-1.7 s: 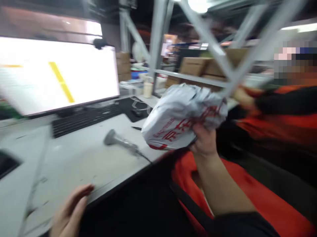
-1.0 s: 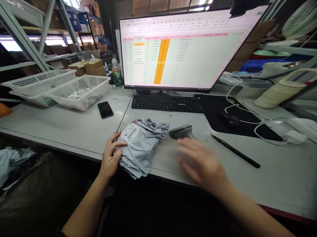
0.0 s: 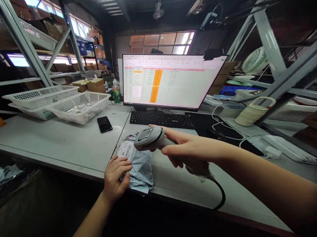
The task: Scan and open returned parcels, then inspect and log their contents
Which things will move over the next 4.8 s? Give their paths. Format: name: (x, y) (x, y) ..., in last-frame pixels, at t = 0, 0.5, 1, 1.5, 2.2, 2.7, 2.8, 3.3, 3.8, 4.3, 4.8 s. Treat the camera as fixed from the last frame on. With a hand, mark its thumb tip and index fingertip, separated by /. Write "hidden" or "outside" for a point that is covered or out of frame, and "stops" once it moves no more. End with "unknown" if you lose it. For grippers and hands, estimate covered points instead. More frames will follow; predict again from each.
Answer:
gray plastic mailer bag: (138, 165) (140, 161) (139, 160) (140, 160) (140, 153) (140, 159) (142, 156) (141, 168) (141, 166) (147, 180) (132, 155)
gray barcode scanner: (166, 145) (189, 158) (188, 154) stops
black utility knife: (243, 170) (243, 170) (243, 170) (243, 170) (243, 170) (243, 170) (243, 170) (243, 170) (243, 170) (219, 141) (146, 134)
left hand: (128, 171)/(133, 167) (127, 172)/(133, 168) (126, 173)/(133, 168) (125, 172)/(133, 168) (133, 172)/(138, 172) (109, 142)/(113, 136) (102, 146)/(101, 136) (116, 163)/(128, 156) (134, 174)/(141, 159) (134, 179)/(139, 181) (119, 142)/(122, 135)
right hand: (160, 154)/(146, 132) (181, 141)/(175, 142) (186, 130)/(183, 125) (181, 126)/(178, 121) (193, 159)/(189, 142) (167, 149)/(163, 139) (171, 147)/(171, 147) (180, 236)/(173, 235) (222, 160)/(225, 151) (224, 147)/(217, 144) (147, 136)/(150, 145)

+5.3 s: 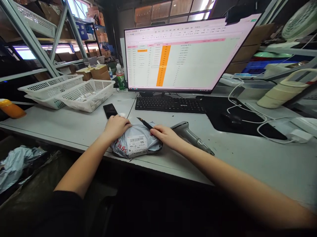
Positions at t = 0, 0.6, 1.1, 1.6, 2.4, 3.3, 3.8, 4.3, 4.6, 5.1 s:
gray plastic mailer bag: (136, 140) (138, 140) (152, 134) (142, 142) (135, 149) (130, 151) (143, 163) (144, 155) (127, 154) (108, 125)
black utility knife: (146, 124) (144, 124) (169, 115) (194, 126) (227, 141) stops
clear zip case with blue trim: hidden hidden hidden hidden (144, 138) (142, 142) (143, 144) (190, 109) (157, 147) (164, 139)
beige adhesive bra: hidden hidden hidden hidden hidden (140, 144) (142, 147) (185, 112) (174, 125) (159, 143)
left hand: (131, 125)/(128, 125) (134, 118)/(133, 122) (140, 120)/(139, 125) (137, 125)/(138, 124) (121, 126)/(123, 121) (141, 169)/(140, 167) (134, 154)/(131, 137) (130, 154)/(135, 146) (128, 166)/(140, 158) (97, 128)/(100, 122)
right hand: (150, 129)/(152, 136) (158, 125)/(155, 126) (190, 113)/(181, 113) (196, 127)/(194, 120) (162, 156)/(170, 158) (149, 143)/(155, 140) (152, 158)/(145, 131) (197, 130)/(219, 108) (167, 167)/(155, 165) (174, 157)/(178, 144)

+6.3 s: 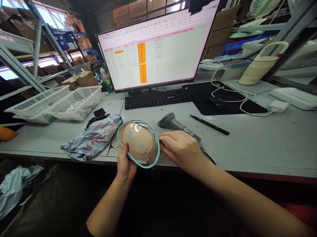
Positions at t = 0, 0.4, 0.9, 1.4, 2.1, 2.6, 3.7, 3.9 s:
clear zip case with blue trim: (139, 144) (144, 161) (143, 204) (136, 166) (137, 143) (139, 135) (138, 135) (137, 134)
beige adhesive bra: (138, 144) (142, 160) (139, 203) (132, 162) (135, 137) (138, 137) stops
left hand: (126, 140)/(127, 134) (131, 152)/(130, 140) (130, 176)/(140, 162) unknown
right hand: (160, 142)/(160, 142) (161, 139)/(160, 142) (154, 161)/(158, 161) (151, 145)/(155, 146) (151, 150)/(151, 151) (152, 139)/(146, 128) (149, 139)/(146, 136) (146, 139)/(144, 133)

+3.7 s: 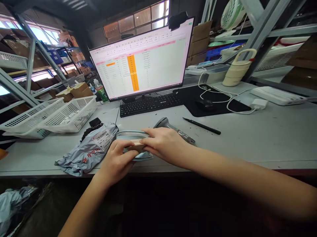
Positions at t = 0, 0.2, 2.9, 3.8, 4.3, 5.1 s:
clear zip case with blue trim: (134, 144) (132, 142) (135, 123) (139, 129) stops
beige adhesive bra: (135, 145) (135, 145) (129, 141) (153, 156) (147, 164) (146, 162)
left hand: (130, 154)/(137, 154) (135, 153)/(143, 154) (74, 153)/(53, 136) (131, 152)/(144, 133) (132, 154)/(158, 162) (134, 157)/(160, 166)
right hand: (145, 146)/(142, 143) (141, 146)/(139, 140) (141, 128)/(139, 127) (165, 146)/(153, 133) (166, 133)/(166, 128) (169, 135)/(169, 127)

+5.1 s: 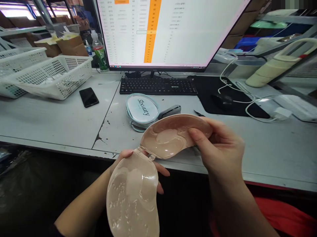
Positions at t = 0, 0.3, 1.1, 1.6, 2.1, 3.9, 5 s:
beige adhesive bra: (147, 157) (150, 154) (150, 155) (152, 156) (151, 155) (160, 154) (160, 158)
left hand: (133, 148)/(163, 163) (137, 151)/(162, 148) (135, 152)/(152, 157) (138, 151)/(156, 150) (138, 149)/(156, 150) (141, 153)/(156, 149) (142, 157)/(155, 156)

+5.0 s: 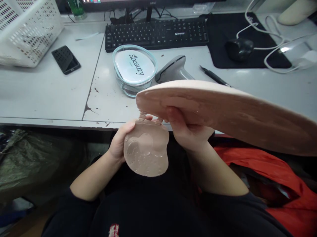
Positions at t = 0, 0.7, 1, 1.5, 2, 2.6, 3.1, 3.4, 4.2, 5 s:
clear zip case with blue trim: (135, 68) (135, 68) (135, 68) (135, 68) (135, 68) (135, 68) (135, 68) (135, 68) (135, 78) (125, 84)
beige adhesive bra: (156, 120) (158, 122) (159, 122) (158, 123) (151, 138) (136, 162) (128, 149) (126, 142) (179, 100) (195, 85)
left hand: (135, 121)/(150, 119) (146, 130)/(151, 122) (147, 132)/(151, 119) (139, 139)/(141, 129) (125, 144)/(136, 133) (110, 125)/(130, 114) (85, 150)/(138, 123) unknown
right hand: (164, 110)/(168, 97) (168, 108)/(167, 102) (172, 105)/(166, 100) (187, 93)/(188, 79) (176, 128)/(182, 115) (147, 170)/(131, 146) (169, 158)/(147, 170) (155, 173)/(147, 160) (207, 98)/(195, 92) (220, 90)/(218, 71)

